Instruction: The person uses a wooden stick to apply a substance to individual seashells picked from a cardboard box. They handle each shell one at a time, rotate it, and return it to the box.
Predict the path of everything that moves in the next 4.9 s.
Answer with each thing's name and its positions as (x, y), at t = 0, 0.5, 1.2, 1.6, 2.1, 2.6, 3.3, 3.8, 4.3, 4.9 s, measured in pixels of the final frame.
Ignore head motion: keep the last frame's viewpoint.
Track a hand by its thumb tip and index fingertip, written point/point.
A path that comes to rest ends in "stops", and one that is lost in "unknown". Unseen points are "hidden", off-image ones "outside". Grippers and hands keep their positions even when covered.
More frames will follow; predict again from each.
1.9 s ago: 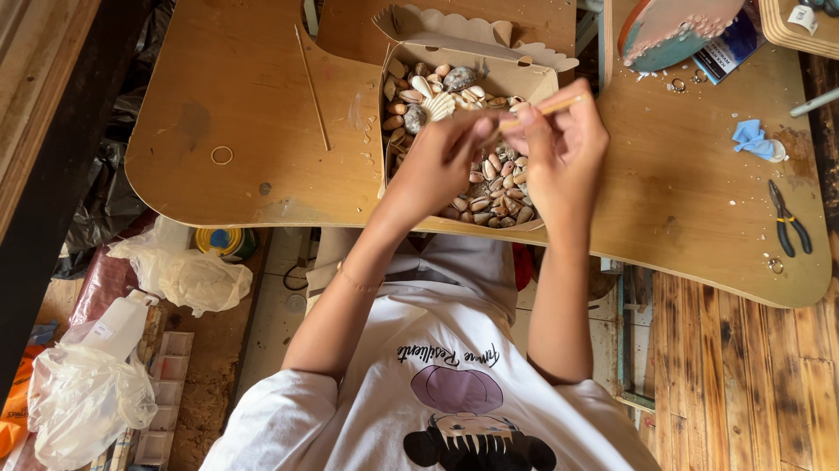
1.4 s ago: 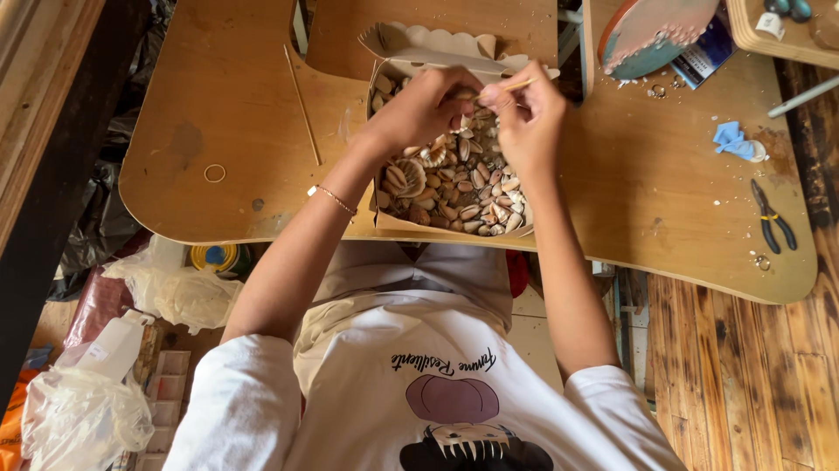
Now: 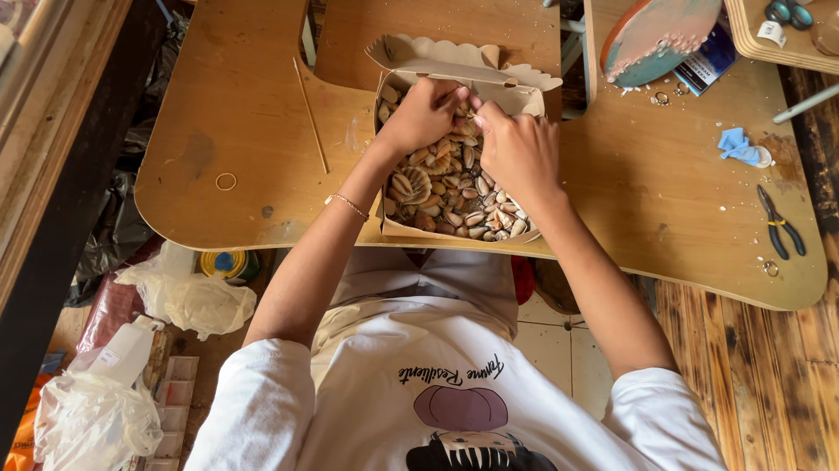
gray-brown seashell: (464, 103) (463, 104) (467, 111) (468, 111) (469, 111) (472, 111) (462, 119) stops
left hand: (467, 91)/(471, 113) (466, 91)/(475, 113) (475, 98)/(474, 122) (477, 102)/(469, 125) (479, 99)/(482, 120) (479, 99)/(471, 120) (469, 87)/(449, 138) (471, 96)/(458, 131) stops
right hand: (492, 125)/(481, 117) (489, 125)/(484, 122) (488, 127)/(482, 140) (499, 134)/(486, 135) (482, 124)/(477, 141) (490, 124)/(489, 140) (486, 127)/(480, 143) (497, 142)/(478, 138) (480, 131)/(470, 142) (475, 133)/(481, 142)

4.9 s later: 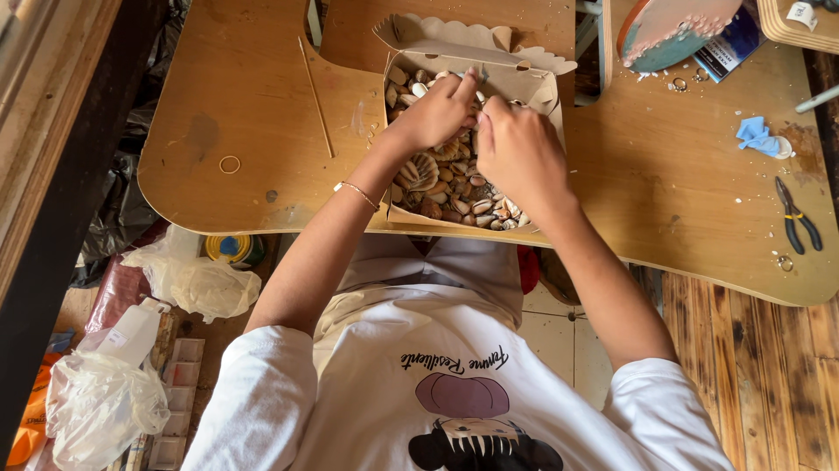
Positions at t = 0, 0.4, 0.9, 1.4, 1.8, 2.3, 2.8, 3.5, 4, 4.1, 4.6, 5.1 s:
short wooden stick: hidden hidden hidden (482, 112) (494, 123) (508, 136) (505, 150) (518, 117) (509, 108) stops
small tan seashell: hidden hidden hidden hidden hidden hidden (511, 160) (498, 122) (481, 97) (480, 91) (483, 95) (481, 106)
left hand: (479, 70)/(466, 116) (476, 76)/(449, 108) (475, 80)/(465, 115) (478, 67)/(466, 124) (484, 61)/(458, 102) (453, 103)/(442, 80) (457, 92)/(462, 99) (485, 109)/(497, 123) (483, 102)/(490, 96) (478, 94)/(493, 87) (477, 92)/(494, 96) (488, 111)/(499, 100)
right hand: (486, 117)/(491, 126) (497, 118)/(487, 131) (507, 128)/(489, 134) (487, 113)/(490, 139) (495, 129)/(482, 137) (527, 145)/(512, 160) (509, 171)/(503, 160) (498, 142)/(503, 120) (490, 115)/(486, 87) (511, 110)/(495, 74) (502, 106)/(506, 112) (509, 106)/(507, 108)

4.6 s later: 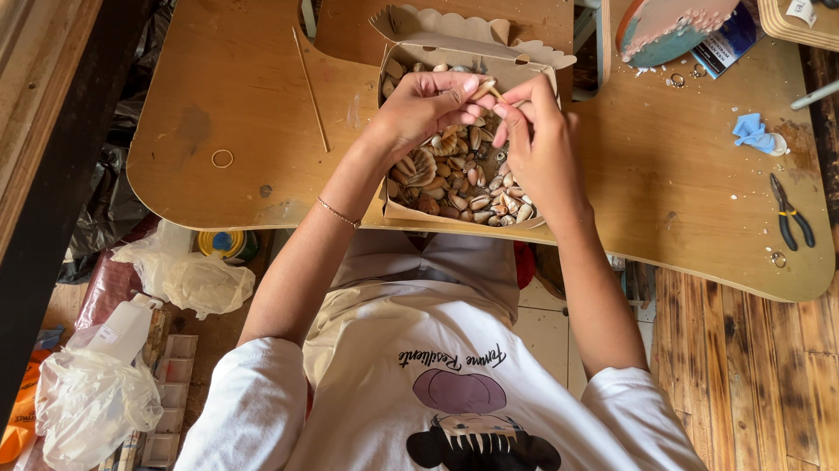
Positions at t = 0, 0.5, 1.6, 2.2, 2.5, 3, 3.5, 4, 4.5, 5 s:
short wooden stick: (509, 106) (503, 104) (541, 114) (555, 105) (549, 107) (556, 126) (527, 138) (511, 157) (526, 136) (531, 138)
cream oval seashell: hidden hidden hidden hidden hidden (504, 121) (489, 122) (454, 73) (398, 81) hidden
left hand: (477, 88)/(493, 92) (488, 108)/(499, 96) (413, 90)/(437, 90) (515, 196)/(532, 178) (498, 185)/(504, 199) (504, 114)/(502, 131) (493, 133)/(503, 116) (460, 80)/(459, 74) (406, 70)/(409, 80) (489, 203)/(496, 200)
right hand: (503, 103)/(506, 108) (509, 102)/(508, 104) (548, 122)/(546, 129) (561, 109)/(560, 121) (553, 113)/(554, 124) (541, 125)/(539, 116) (511, 131)/(508, 117) (505, 157)/(500, 153) (531, 143)/(527, 138) (538, 144)/(535, 137)

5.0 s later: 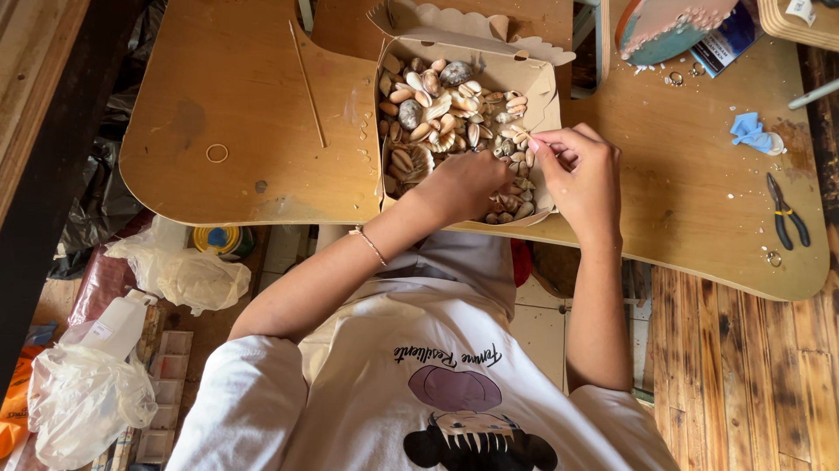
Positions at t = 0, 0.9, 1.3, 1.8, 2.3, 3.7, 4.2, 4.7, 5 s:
short wooden stick: (530, 136) (527, 142) (526, 141) (514, 156) (507, 158) (501, 153) (519, 145) (519, 144) (512, 147)
left hand: (487, 201)/(494, 198) (471, 206)/(484, 201) (488, 182)/(500, 175) (477, 145)/(483, 129) (477, 143)/(480, 135) (471, 138)/(473, 122) (402, 114)/(430, 102) (470, 181)/(462, 161) (465, 174)/(463, 168)
right hand: (536, 143)/(533, 136) (533, 147)/(528, 142) (532, 142)/(528, 141) (494, 146)/(489, 142) (487, 151)/(484, 148) (495, 150)/(489, 146) (520, 153)/(521, 165) (525, 154)/(520, 155) (519, 154)/(513, 155)

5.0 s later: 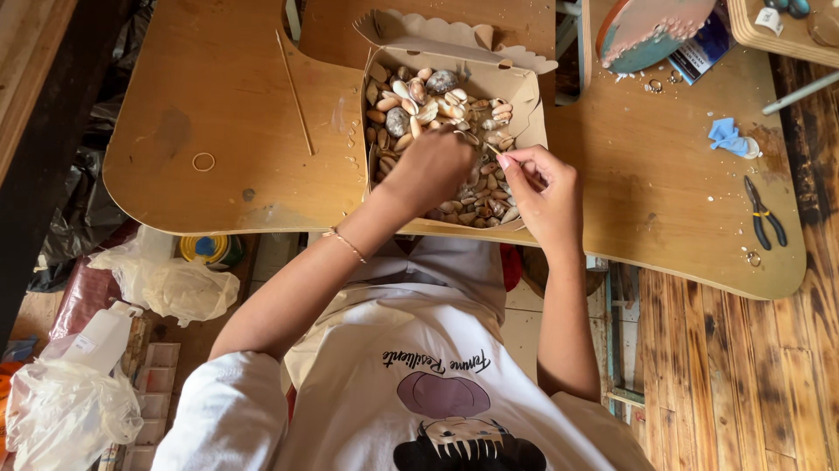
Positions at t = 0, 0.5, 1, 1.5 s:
short wooden stick: (498, 153) (491, 162) (465, 151) (484, 143)
left hand: (454, 181)/(451, 174) (458, 153)/(460, 126) (454, 150)/(463, 137) (458, 144)/(466, 128)
right hand: (505, 161)/(500, 161) (477, 157)/(474, 147) (476, 156)/(465, 150) (479, 140)/(473, 137)

